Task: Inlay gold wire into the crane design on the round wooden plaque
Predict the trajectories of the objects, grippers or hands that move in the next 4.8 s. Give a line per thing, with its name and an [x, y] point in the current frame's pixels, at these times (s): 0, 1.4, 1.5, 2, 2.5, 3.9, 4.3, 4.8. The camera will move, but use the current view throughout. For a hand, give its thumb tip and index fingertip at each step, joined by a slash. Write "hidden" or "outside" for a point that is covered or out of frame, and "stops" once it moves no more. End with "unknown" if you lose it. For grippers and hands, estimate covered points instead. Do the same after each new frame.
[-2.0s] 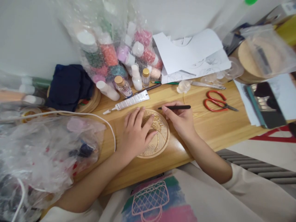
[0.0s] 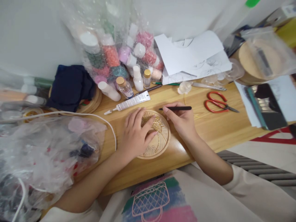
black tweezers: [176, 109] [176, 108] [176, 108] [176, 108] [177, 110] [190, 135] [187, 136] [187, 136]
left hand: [154, 130]/[154, 118] [154, 130]/[154, 118] [154, 130]/[154, 119] [154, 130]/[154, 119] [154, 130]/[152, 116] [164, 153]/[164, 137] stops
right hand: [162, 108]/[164, 109] [162, 109]/[164, 109] [162, 109]/[164, 109] [162, 109]/[163, 109] [162, 112]/[163, 110] [175, 138]/[174, 137] [173, 138]/[172, 137] [173, 138]/[172, 137]

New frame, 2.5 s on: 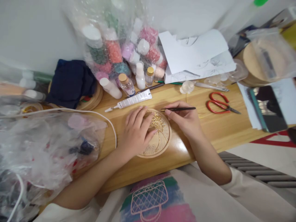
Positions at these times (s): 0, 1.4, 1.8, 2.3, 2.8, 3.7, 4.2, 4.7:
black tweezers: [179, 109] [192, 135] [188, 136] [188, 136] [188, 137] [187, 139] stops
left hand: [155, 129]/[153, 115] [164, 152]/[165, 136] [164, 152]/[165, 136] [164, 152]/[165, 138] [164, 152]/[164, 138] [161, 151]/[162, 138] [161, 152]/[163, 138] [162, 154]/[165, 138]
right hand: [164, 111]/[165, 109] [176, 137]/[175, 136] [174, 138]/[173, 137] [174, 137]/[173, 137] [174, 139]/[173, 138] [174, 141]/[172, 139] stops

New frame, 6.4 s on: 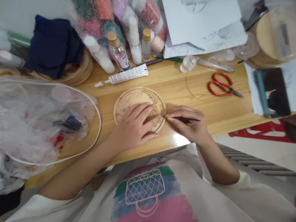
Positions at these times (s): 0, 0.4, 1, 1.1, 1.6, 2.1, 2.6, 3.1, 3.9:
black tweezers: [182, 118] [182, 118] [189, 114] [190, 113] [190, 113] [198, 120] [259, 196] hidden hidden
left hand: [157, 134]/[158, 118] [158, 134]/[158, 117] [158, 138]/[159, 117] [157, 137]/[158, 117] [157, 135]/[158, 117] [157, 127]/[157, 119] [195, 182]/[188, 174] unknown
right hand: [169, 120]/[166, 119] [168, 120]/[166, 120] [173, 115]/[172, 114] [174, 114]/[173, 114] [173, 113]/[173, 113] [178, 120]/[179, 118] [200, 173]/[217, 197] unknown

